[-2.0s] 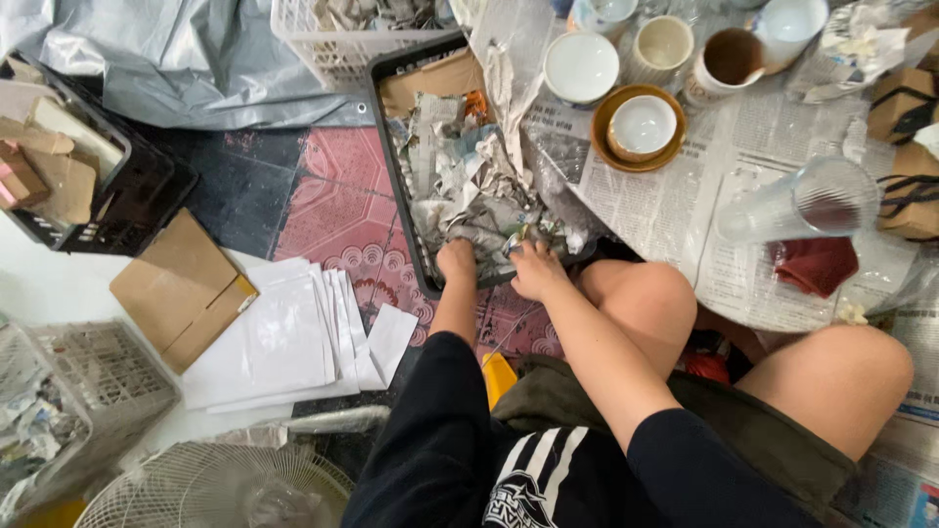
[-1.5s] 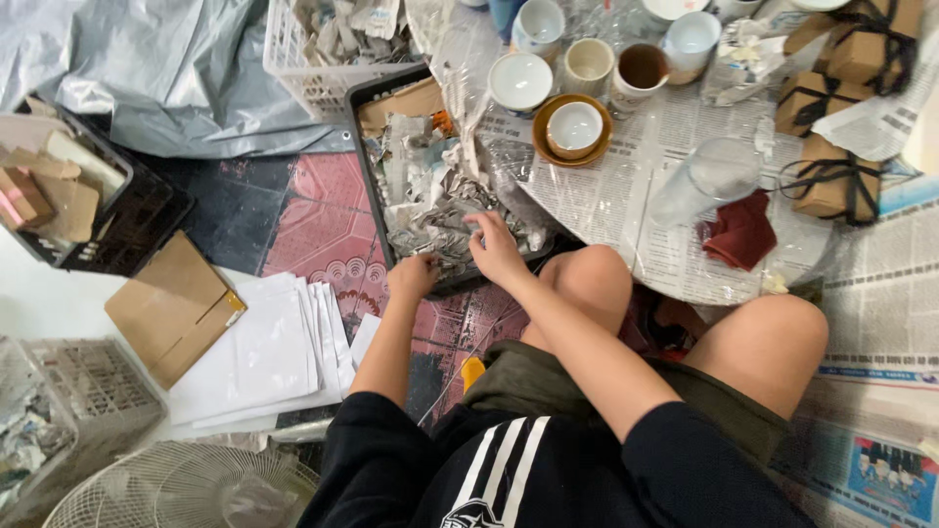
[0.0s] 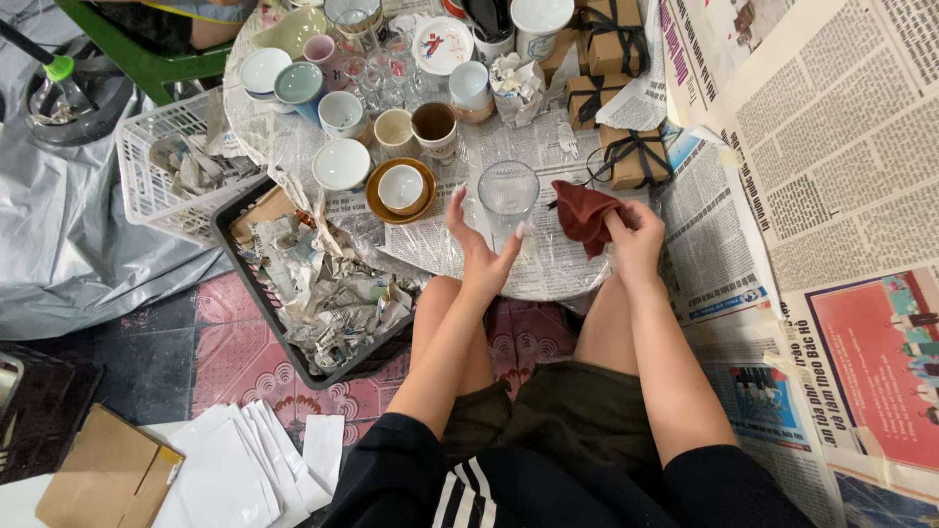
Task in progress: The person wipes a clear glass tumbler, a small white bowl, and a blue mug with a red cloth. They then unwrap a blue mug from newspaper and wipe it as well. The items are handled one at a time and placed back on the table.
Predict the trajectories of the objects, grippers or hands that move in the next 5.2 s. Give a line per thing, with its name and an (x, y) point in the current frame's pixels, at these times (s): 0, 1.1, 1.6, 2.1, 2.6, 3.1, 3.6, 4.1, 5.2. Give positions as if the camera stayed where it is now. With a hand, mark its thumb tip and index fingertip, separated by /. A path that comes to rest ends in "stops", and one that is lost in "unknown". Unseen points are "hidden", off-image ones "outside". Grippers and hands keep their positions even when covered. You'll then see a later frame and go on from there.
clear ribbed glass tumbler: (508, 202) (553, 221) (551, 247) (560, 243) (564, 250) (552, 244) (573, 270) (559, 305) (555, 279)
dark red cloth: (587, 214) (597, 215) (620, 235) (586, 239) (584, 249) (587, 231) (608, 258) (587, 252) (568, 267)
left hand: (523, 232)/(460, 194) (556, 250)/(556, 191) (545, 271)/(567, 205) (544, 273)/(555, 203) (546, 279)/(557, 212) (549, 266)/(568, 206) (564, 317)/(569, 245) (557, 303)/(589, 289) (547, 323)/(552, 273)
right hand: (610, 209)/(612, 206) (563, 257)/(542, 243) (554, 264)/(537, 247) (562, 268)/(565, 228) (574, 271)/(591, 266) (575, 252)/(582, 242) (621, 286)/(634, 284) (646, 236)/(639, 261) (575, 260)/(558, 237)

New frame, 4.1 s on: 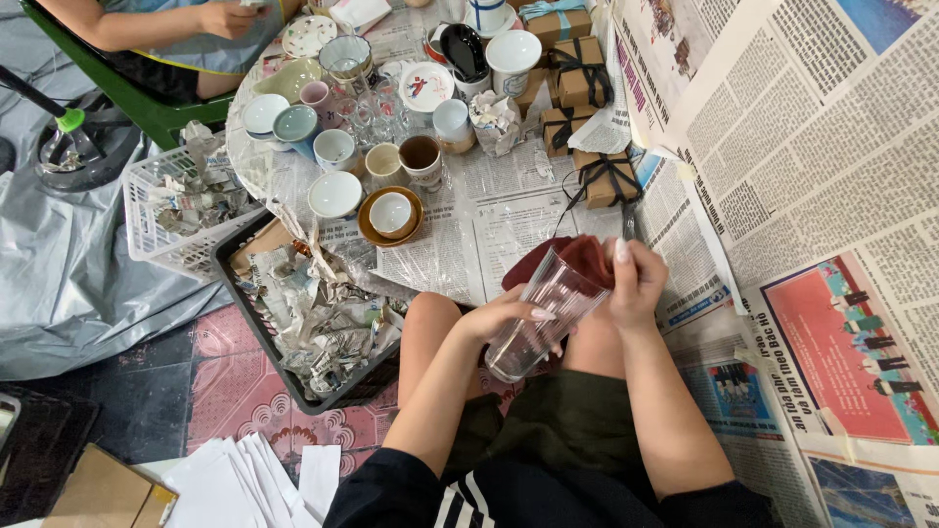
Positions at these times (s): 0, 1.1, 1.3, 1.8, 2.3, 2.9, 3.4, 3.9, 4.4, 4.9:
clear ribbed glass tumbler: (543, 315) (537, 290) (537, 292) (528, 253) (503, 251) (501, 252) (493, 240) (489, 293) (513, 272) (513, 238)
dark red cloth: (565, 264) (549, 279) (555, 276) (568, 250) (525, 262) (536, 262) (533, 243) (530, 256) (529, 220) (571, 231)
left hand: (540, 314)/(571, 301) (531, 332)/(534, 286) (533, 335)/(534, 274) (524, 267)/(480, 216) (491, 247)/(506, 239) (480, 246)/(508, 237) (481, 236)/(516, 232) (493, 253)/(505, 242) (533, 265)/(518, 219) (481, 248)/(480, 259)
right hand: (619, 247)/(615, 271) (555, 273)/(538, 253) (568, 266)/(556, 248) (573, 249)/(571, 228) (550, 285)/(542, 254) (540, 282)/(540, 252) (541, 277)/(532, 245) (514, 318)/(494, 287) (549, 213)/(543, 194) (580, 227)/(589, 213)

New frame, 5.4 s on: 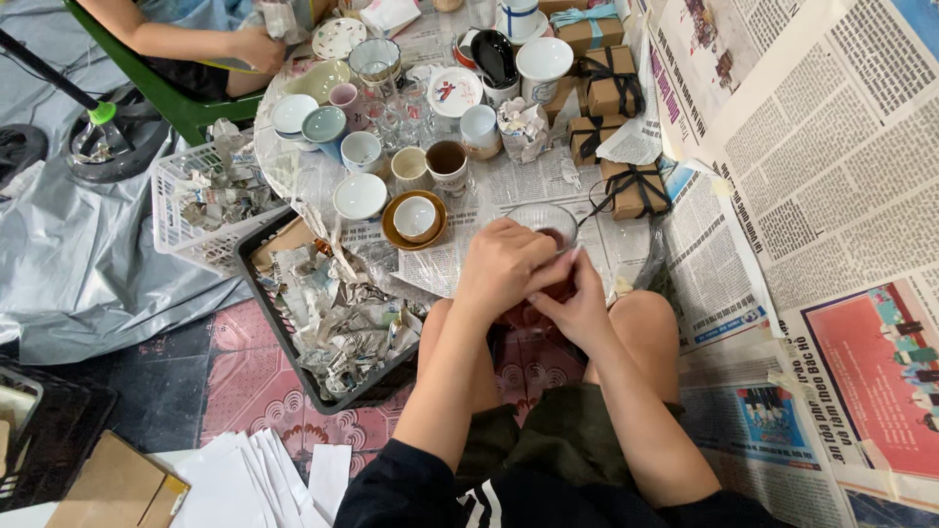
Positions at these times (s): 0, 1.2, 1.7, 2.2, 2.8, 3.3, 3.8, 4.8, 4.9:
clear ribbed glass tumbler: (540, 242) (570, 289) (541, 268) (532, 289) (576, 360) (631, 393) (639, 392) (639, 447) (635, 448)
dark red cloth: (540, 301) (541, 361) (556, 313) (687, 344) (640, 392) (682, 428) (663, 406) (786, 506) (758, 490)
left hand: (568, 257)/(531, 266) (561, 322)/(598, 248) (583, 308)/(551, 248) (561, 330)/(518, 272) (601, 390)/(621, 338) (622, 431)/(646, 346) (632, 421)/(659, 349) (641, 495)/(690, 417) (638, 495)/(692, 428)
right hand: (529, 296)/(554, 245) (552, 356)/(542, 308) (532, 336)/(556, 287) (710, 319)/(699, 302) (611, 382)/(589, 350) (687, 428)/(670, 393) (638, 424)/(660, 400) outside/(735, 459) outside/(717, 448)

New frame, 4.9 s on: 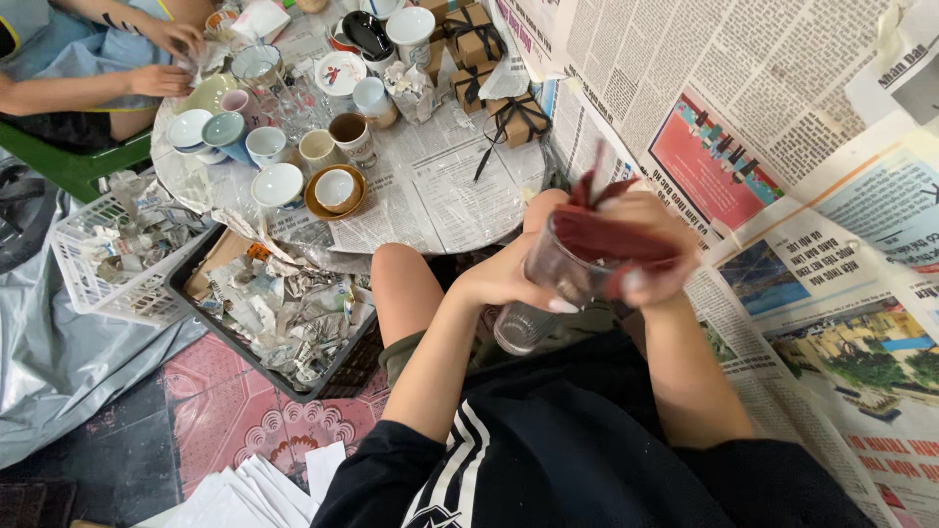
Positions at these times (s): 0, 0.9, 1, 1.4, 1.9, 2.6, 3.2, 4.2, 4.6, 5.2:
clear ribbed glass tumbler: (550, 282) (546, 228) (564, 239) (573, 213) (557, 239) (509, 201) (485, 210) (489, 233) (455, 222) (484, 225)
dark red cloth: (613, 238) (567, 257) (586, 265) (583, 228) (573, 282) (542, 283) (577, 215) (482, 165) (488, 202) (543, 261)
left hand: (559, 309)/(588, 255) (549, 225)/(537, 168) (564, 235)/(561, 178) (600, 253)/(535, 172) (555, 247)/(584, 179) (501, 197)/(512, 148) (451, 205)/(472, 183) (449, 197)/(458, 170) (452, 203)/(454, 181) (506, 257)/(507, 191)
right hand: (620, 276)/(589, 232) (555, 292)/(552, 244) (566, 298)/(556, 247) (544, 267)/(574, 222) (552, 314)/(553, 241) (566, 255)/(528, 233) (589, 228)/(601, 174) (492, 239)/(477, 190) (504, 242)/(494, 212) (502, 254)/(487, 244)

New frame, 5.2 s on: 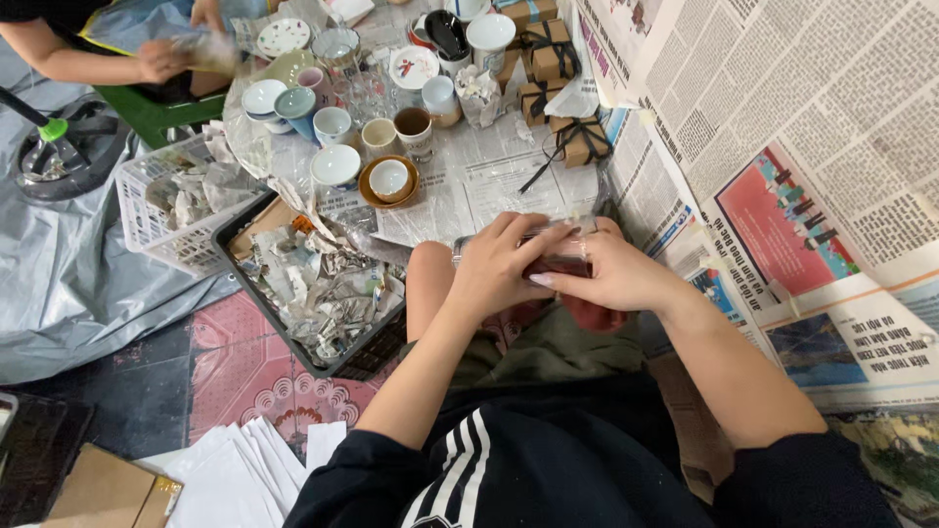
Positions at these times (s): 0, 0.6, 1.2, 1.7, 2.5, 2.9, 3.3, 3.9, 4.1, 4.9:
clear ribbed glass tumbler: (536, 252) (516, 229) (504, 240) (495, 252) (476, 245) (490, 249) (435, 244) (463, 248) (488, 241) (474, 120)
dark red cloth: (590, 301) (537, 260) (549, 295) (524, 277) (502, 272) (490, 259) (555, 268) (513, 191) stops
left hand: (550, 288)/(566, 224) (505, 204)/(484, 189) (484, 212)/(510, 214) (481, 227)/(460, 203) (456, 218)/(460, 201) (487, 226)/(472, 217) (408, 224)/(423, 213) (419, 232)/(456, 227) (444, 231)/(495, 227) (473, 194)/(459, 179)
right hand: (548, 285)/(534, 271) (524, 282)/(528, 242) (559, 275)/(539, 257) (523, 267)/(503, 240) (505, 258)/(489, 234) (489, 270)/(491, 229) (583, 232)/(549, 232) (501, 283)/(489, 210) (475, 276)/(482, 201) (460, 146)/(488, 96)

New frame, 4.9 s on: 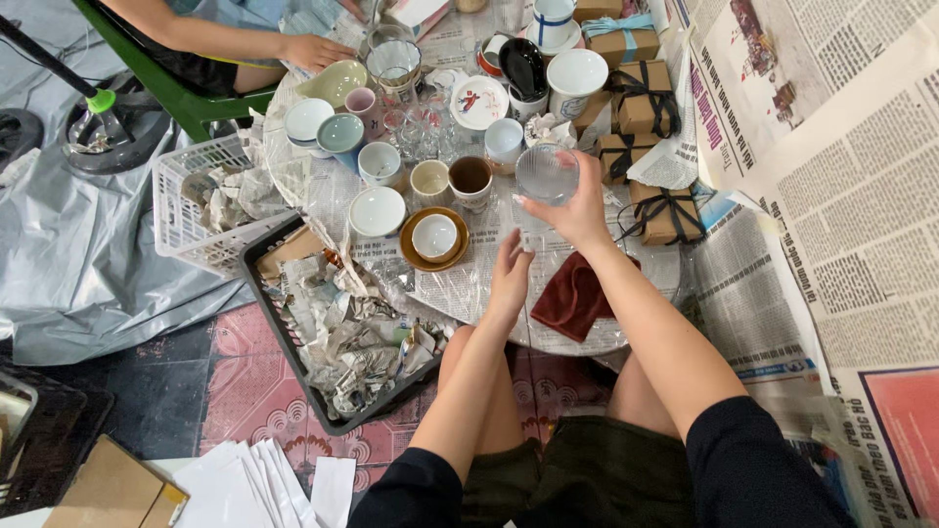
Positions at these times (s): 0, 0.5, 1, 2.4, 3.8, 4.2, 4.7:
clear ribbed glass tumbler: (546, 176) (592, 177) (608, 171) (655, 58) (564, 63) stops
small white dish with red pattern: (478, 103) (478, 103) (478, 103) (478, 103) (486, 122) (480, 104) (508, 189)
left hand: (529, 252)/(515, 228) (477, 208)/(465, 153) (485, 196)/(459, 150) (563, 128)/(574, 113) (475, 156)/(476, 97) (475, 144)/(464, 71) (506, 248)/(488, 167)
right hand: (525, 204)/(567, 151) (570, 204)/(607, 149) (585, 197)/(628, 147) (636, 61)/(697, 9) (546, 87)/(582, 13) (557, 94)/(595, 20) (553, 88)/(591, 15)

